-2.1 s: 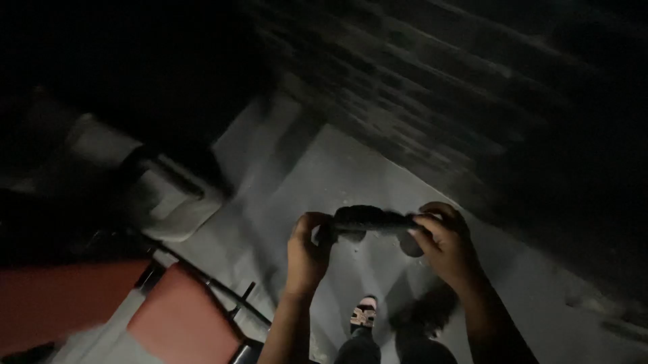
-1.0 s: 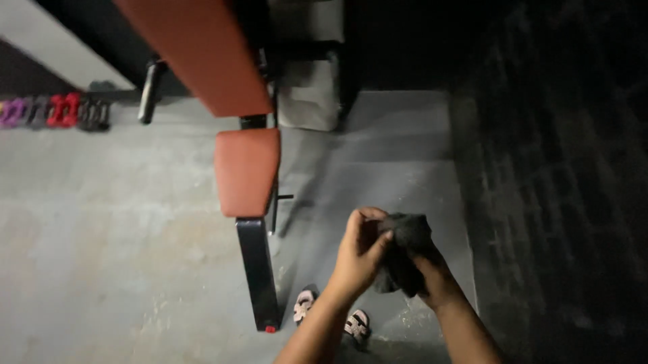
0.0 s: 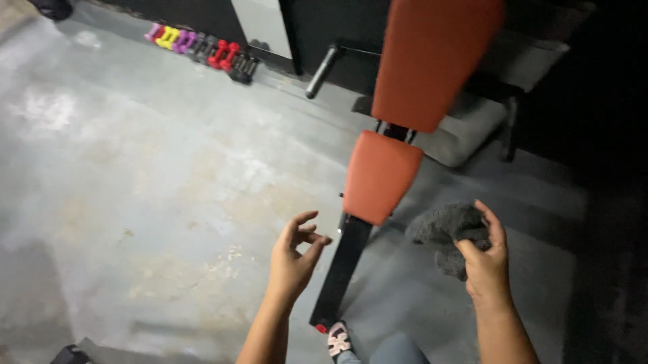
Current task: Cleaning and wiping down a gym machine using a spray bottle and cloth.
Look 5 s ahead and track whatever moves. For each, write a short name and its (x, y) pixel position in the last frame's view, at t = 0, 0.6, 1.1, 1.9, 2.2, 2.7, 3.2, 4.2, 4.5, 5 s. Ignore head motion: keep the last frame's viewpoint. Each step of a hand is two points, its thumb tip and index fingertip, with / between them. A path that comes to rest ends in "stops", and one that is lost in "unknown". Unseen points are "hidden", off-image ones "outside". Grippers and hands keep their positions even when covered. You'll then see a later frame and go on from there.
dark gray cloth: (452, 233) (434, 112) (441, 50) outside outside outside outside outside outside outside
gold spray bottle: hidden hidden hidden outside outside outside outside outside outside (133, 50)
left hand: (325, 239)/(315, 214) (301, 152)/(298, 136) (275, 84)/(275, 67) outside outside outside outside outside outside outside
right hand: (459, 237)/(474, 204) (451, 109)/(466, 97) (468, 36)/(489, 33) outside outside outside outside outside outside outside

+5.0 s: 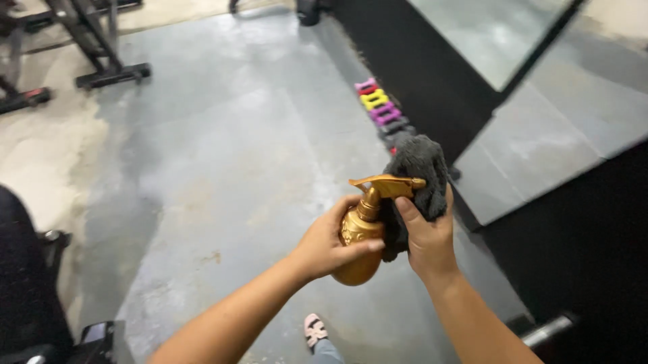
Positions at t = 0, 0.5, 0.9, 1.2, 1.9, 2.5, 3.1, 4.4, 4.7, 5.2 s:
dark gray cloth: (417, 177) (302, 134) (328, 74) (319, 39) outside outside outside outside outside outside
gold spray bottle: (360, 238) (308, 220) (288, 153) (262, 118) (227, 31) outside outside outside outside outside
left hand: (379, 248)/(366, 200) (293, 189)/(296, 175) (270, 103)/(268, 86) (250, 63)/(246, 52) outside outside outside outside outside outside
right hand: (402, 198)/(417, 172) (293, 152)/(304, 128) (341, 65)/(333, 57) (337, 26)/(323, 27) outside outside outside outside outside outside

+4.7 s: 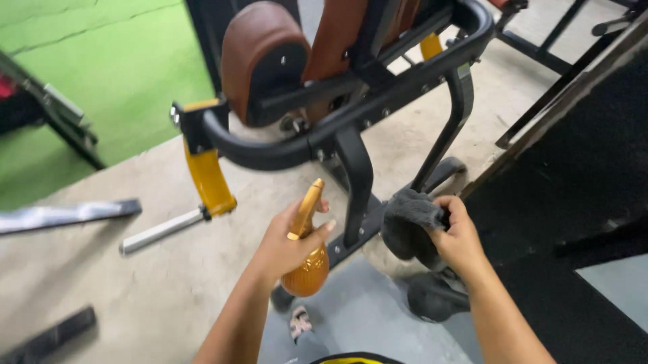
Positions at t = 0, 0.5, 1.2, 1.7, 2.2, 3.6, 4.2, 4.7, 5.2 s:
dark gray cloth: (411, 224) (418, 194) (482, 121) (471, 94) (452, 65) (469, 59) (462, 99) (431, 84) (442, 67)
gold spray bottle: (305, 255) (322, 174) (405, 131) (413, 112) (388, 112) (397, 109) (394, 115) (396, 112) (394, 109)
left hand: (331, 228)/(326, 206) (349, 157)/(347, 143) (435, 103)/(421, 105) (438, 87)/(428, 86) (392, 95)/(394, 86) (394, 94)/(394, 85) (392, 100)/(391, 90) (394, 96)/(392, 86) (393, 92)/(396, 85)
right hand: (423, 218)/(432, 206) (443, 177)/(465, 167) (509, 108)/(509, 102) (505, 64)/(506, 63) (428, 89)/(430, 65) (467, 46)/(484, 41) (465, 104)/(471, 92) (422, 108)/(433, 91) (431, 73)/(436, 60)

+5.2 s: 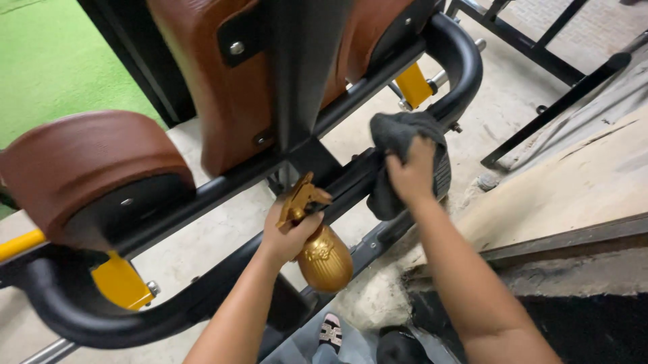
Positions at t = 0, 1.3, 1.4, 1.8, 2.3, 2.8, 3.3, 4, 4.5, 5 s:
dark gray cloth: (403, 147) (252, 251) (278, 229) (257, 243) (298, 215) (291, 238) (373, 179) (300, 273) (296, 218) (259, 323)
gold spray bottle: (320, 248) (148, 357) (148, 360) (154, 359) (155, 359) (161, 355) (194, 346) (194, 343) (171, 340) outside
left hand: (318, 217)/(324, 201) (157, 320)/(178, 282) (162, 326)/(183, 277) (169, 324)/(190, 272) (179, 329)/(194, 311) (187, 333)/(201, 312) (216, 321)/(226, 265) (207, 313)/(228, 264) (176, 310)/(194, 282) (115, 340)/(120, 300)
right hand: (388, 153)/(395, 135) (243, 298)/(231, 266) (281, 257)/(283, 230) (235, 270)/(231, 247) (286, 216)/(313, 201) (269, 240)/(288, 227) (385, 163)/(409, 169) (308, 262)/(310, 255) (276, 222)/(312, 202) (252, 344)/(261, 305)

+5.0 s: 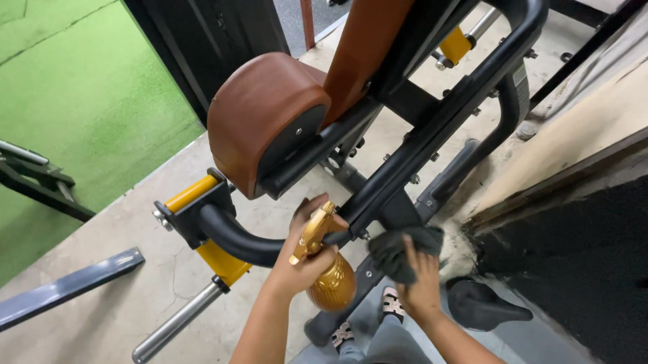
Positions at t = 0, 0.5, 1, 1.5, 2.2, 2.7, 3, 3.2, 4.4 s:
dark gray cloth: (403, 251) (404, 224) (409, 208) (421, 153) (494, 77) (576, 110) (570, 153) (543, 132) (526, 107)
gold spray bottle: (328, 271) (349, 267) (372, 262) (427, 227) (486, 161) (510, 162) (500, 165) (509, 164) (474, 182)
left hand: (331, 249)/(335, 213) (356, 246)/(368, 223) (377, 238)/(390, 213) (433, 207)/(436, 158) (487, 135)/(488, 117) (536, 139)/(526, 130) (527, 137)/(512, 135) (535, 141)/(522, 134) (483, 164)/(470, 149)
right hand: (398, 271)/(403, 234) (402, 231)/(394, 218) (386, 210)/(396, 189) (392, 171)/(400, 141) (477, 61)/(491, 48) (587, 106)/(583, 100) (584, 151)/(583, 140) (549, 137)/(546, 130) (493, 113)/(535, 92)

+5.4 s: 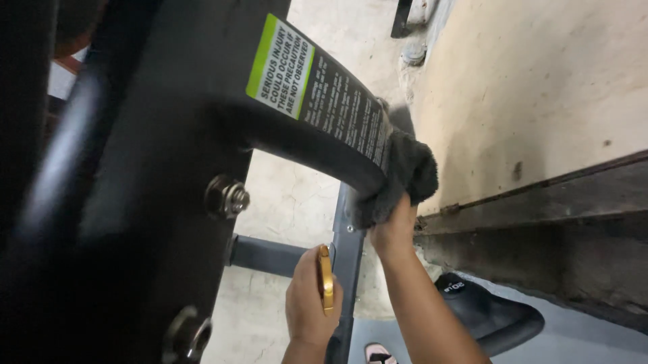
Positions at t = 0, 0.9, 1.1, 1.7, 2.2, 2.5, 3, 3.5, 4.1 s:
dark gray cloth: (400, 177) (351, 218) (364, 217) (401, 160) (212, 52) (219, 186) outside outside (99, 315)
gold spray bottle: (327, 288) (336, 266) (337, 266) (343, 307) outside outside hidden hidden hidden
left hand: (332, 277)/(316, 246) (341, 262)/(331, 230) (343, 260)/(327, 230) (344, 279)/(314, 247) outside outside unknown
right hand: (400, 182)/(389, 163) (370, 208)/(361, 200) (377, 202)/(365, 197) (397, 171)/(380, 162) (187, 116)/outside (229, 280)/(157, 187) outside outside outside/(74, 350)

